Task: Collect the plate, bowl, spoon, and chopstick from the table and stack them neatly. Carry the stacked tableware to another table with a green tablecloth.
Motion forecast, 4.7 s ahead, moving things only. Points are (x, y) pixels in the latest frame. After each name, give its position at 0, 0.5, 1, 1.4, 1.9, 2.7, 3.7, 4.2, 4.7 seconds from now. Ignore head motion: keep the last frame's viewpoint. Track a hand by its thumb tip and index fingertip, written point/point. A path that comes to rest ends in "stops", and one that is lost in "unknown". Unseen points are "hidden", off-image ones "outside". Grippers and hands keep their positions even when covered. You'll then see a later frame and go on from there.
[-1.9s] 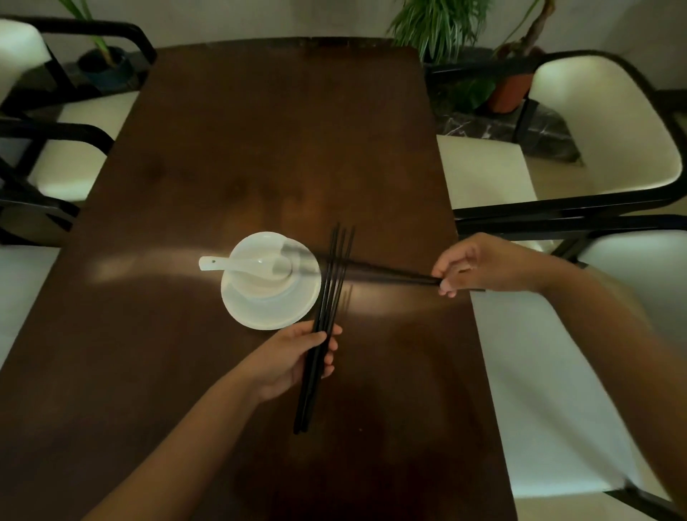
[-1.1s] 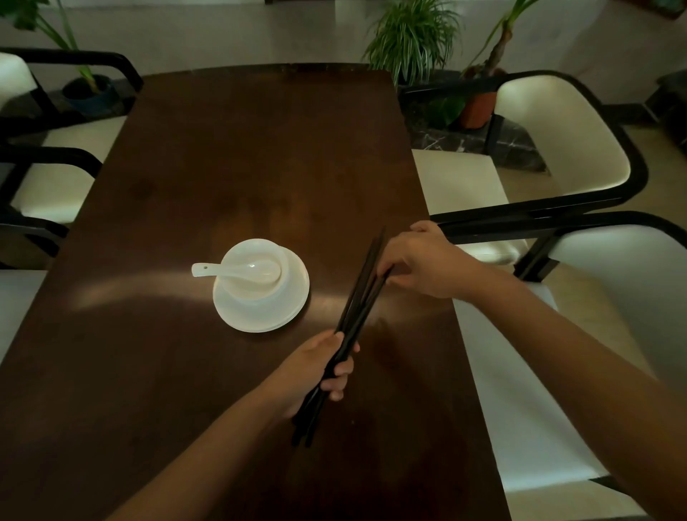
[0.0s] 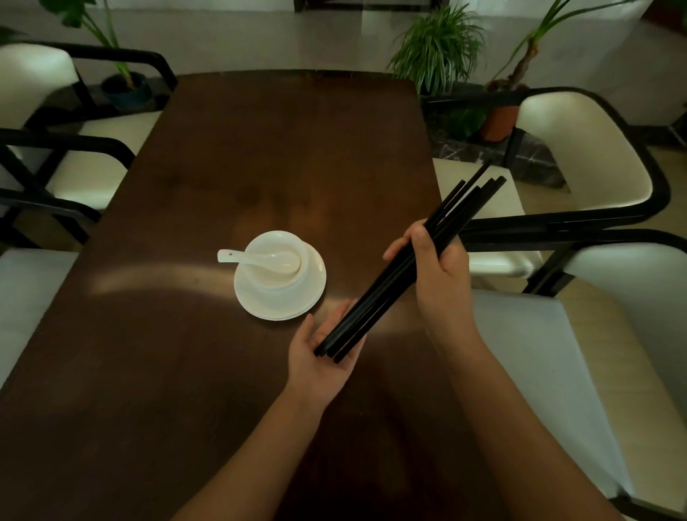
bundle of black chopsticks: (404, 269) (387, 282) (330, 318) (277, 305) (283, 299) (281, 300) (312, 328) (319, 342) (388, 396)
stack of white plates: (280, 279) (280, 279) (280, 279) (280, 279) (280, 279) (280, 279) (290, 310) (295, 323) (359, 361)
stack of small white bowls: (276, 261) (276, 261) (276, 261) (276, 261) (276, 261) (276, 261) (288, 296) (291, 309) (366, 348)
white ceramic soup spoons: (261, 260) (261, 260) (261, 260) (261, 260) (261, 260) (261, 260) (281, 309) (283, 323) (354, 365)
left hand: (316, 313)/(353, 308) (328, 319)/(341, 305) (254, 334)/(262, 342) (210, 301)/(216, 310) (221, 286)/(228, 293) (208, 228)/(221, 238) (257, 299)/(265, 289) (262, 307)/(276, 294) (319, 332)/(336, 310)
right hand: (413, 224)/(403, 233) (393, 227)/(379, 251) (361, 285)/(355, 293) (336, 291)/(334, 292) (339, 282)/(339, 289) (302, 309)/(307, 311) (325, 330)/(333, 323) (334, 345)/(342, 333) (406, 397)/(413, 381)

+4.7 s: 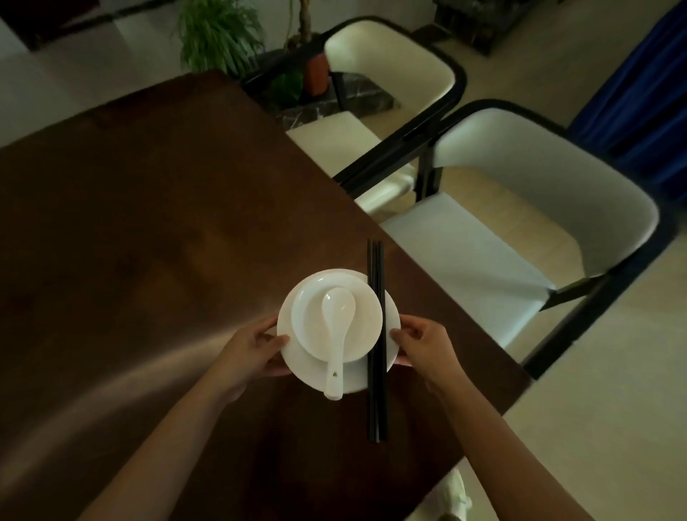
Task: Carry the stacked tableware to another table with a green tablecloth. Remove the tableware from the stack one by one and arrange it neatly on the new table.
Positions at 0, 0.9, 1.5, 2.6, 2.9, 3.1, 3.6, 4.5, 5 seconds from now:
bundle of black chopsticks: (378, 341) outside outside outside outside outside outside outside outside
stack of white plates: (338, 332) outside outside outside outside outside outside outside outside
stack of small white bowls: (337, 317) outside outside outside outside outside outside outside outside
white ceramic soup spoons: (337, 337) outside outside outside outside outside outside outside outside
left hand: (289, 335)/(290, 307) outside outside outside outside outside outside outside outside
right hand: (390, 330)/(387, 316) outside outside outside outside outside outside outside outside

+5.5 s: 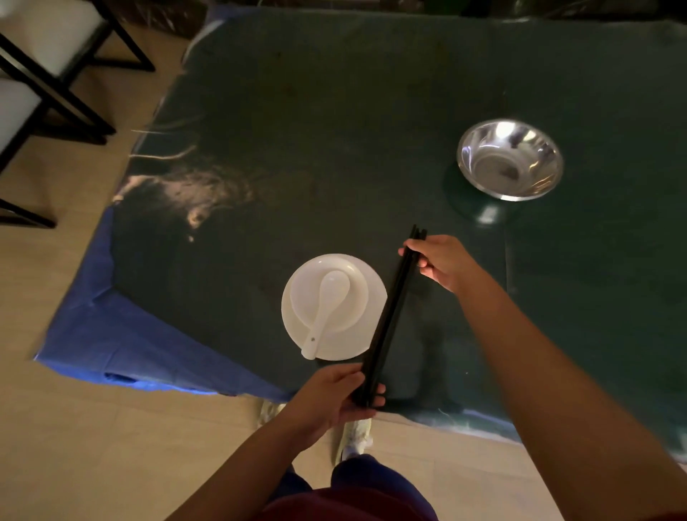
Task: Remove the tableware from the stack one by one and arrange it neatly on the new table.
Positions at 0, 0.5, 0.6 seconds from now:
bundle of black chopsticks: (391, 316) (266, 193) (242, 180)
left hand: (361, 372)/(381, 371) (234, 261)/(251, 253) (202, 239)/(218, 232)
right hand: (408, 242)/(405, 245) (290, 105)/(287, 108) (260, 98)/(257, 100)

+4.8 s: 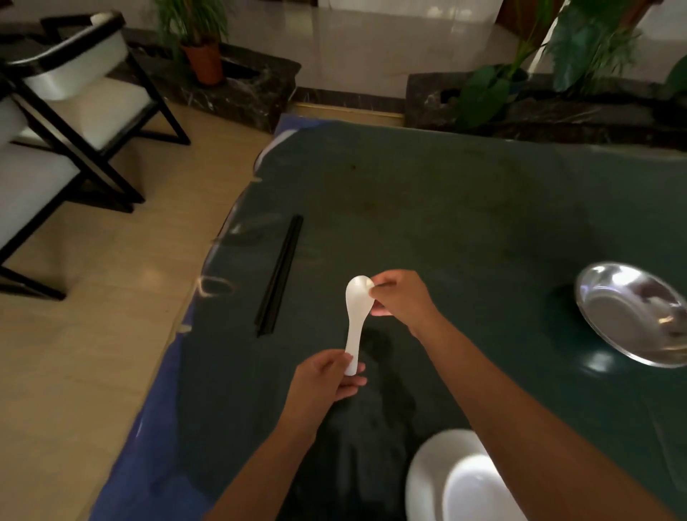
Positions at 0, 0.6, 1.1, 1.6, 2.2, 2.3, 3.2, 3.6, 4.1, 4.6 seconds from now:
stack of white plates: (467, 494) (467, 494) (467, 494) (467, 494) (467, 494) (467, 494) (467, 494) (467, 494) (467, 494) (460, 513)
stack of small white bowls: (483, 494) (483, 494) (483, 494) (483, 494) (475, 509) (473, 495) (410, 277) stops
white ceramic soup spoons: (356, 319) (342, 273) stops
left hand: (346, 354)/(356, 355) (332, 297)/(333, 305) (336, 303)/(331, 296) outside/(460, 458) outside/(466, 507) outside/(461, 493) (394, 306)/(395, 273) (395, 303)/(397, 262) (402, 442)/(417, 437) (415, 503)/(435, 484)
right hand: (373, 291)/(366, 284) (355, 254)/(353, 251) (365, 258)/(366, 252) (492, 479)/(485, 437) outside/(514, 502) outside/(513, 492) (441, 287)/(433, 271) (446, 291)/(444, 273) (539, 474)/(539, 454) outside/(519, 507)

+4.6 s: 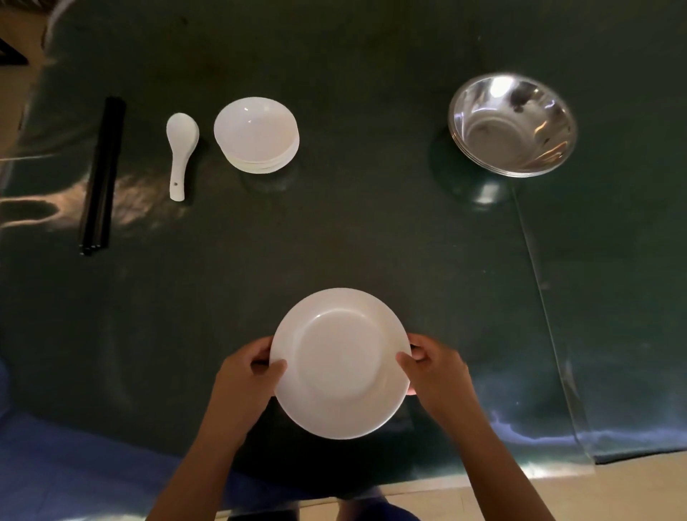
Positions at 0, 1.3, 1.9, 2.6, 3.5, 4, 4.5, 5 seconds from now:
stack of white plates: (340, 363) (371, 195) (365, 158) (366, 147) (367, 132) stops
stack of small white bowls: (257, 134) (257, 134) (257, 134) (257, 134) (257, 134) (260, 138) (252, 138) (258, 152)
left hand: (280, 365)/(291, 343) (344, 249)/(357, 226) (337, 210)/(351, 190) (345, 198)/(352, 177) (214, 131)/(216, 119) (221, 132)/(230, 136) (203, 135)/(207, 134) (182, 221)/(174, 182)
right hand: (401, 352)/(393, 342) (402, 238)/(397, 222) (396, 207)/(396, 190) (395, 195)/(392, 182) (329, 137)/(333, 128) (298, 141)/(291, 144) (283, 126)/(288, 125) (183, 104)/(181, 92)

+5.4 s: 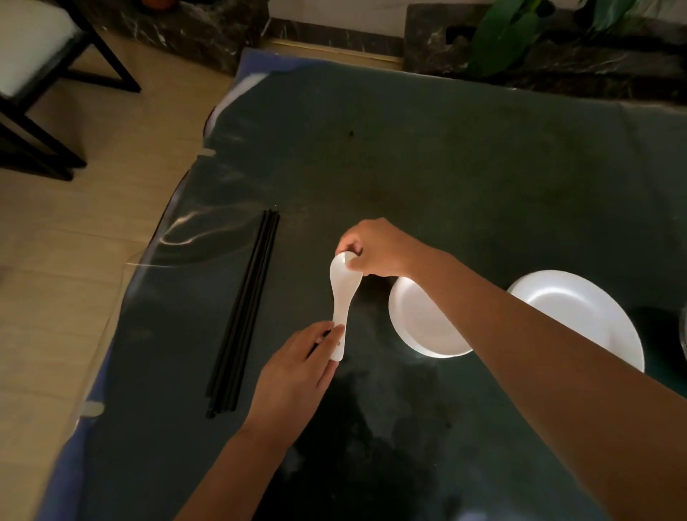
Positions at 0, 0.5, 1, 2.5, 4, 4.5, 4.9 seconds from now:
bundle of black chopsticks: (245, 312) (245, 312) (253, 313) (280, 302) (284, 297) (290, 297) (284, 299)
left hand: (333, 361)/(339, 329) (253, 351)/(210, 317) (257, 366)/(233, 337) (276, 430)/(251, 375) (283, 404)/(262, 355) (254, 423)/(246, 395) (255, 399)/(248, 383)
right hand: (349, 259)/(337, 257) (327, 225)/(316, 202) (277, 234)/(263, 237) (291, 215)/(313, 207) (286, 213)/(299, 199) (289, 212)/(300, 195) (289, 211)/(301, 192)

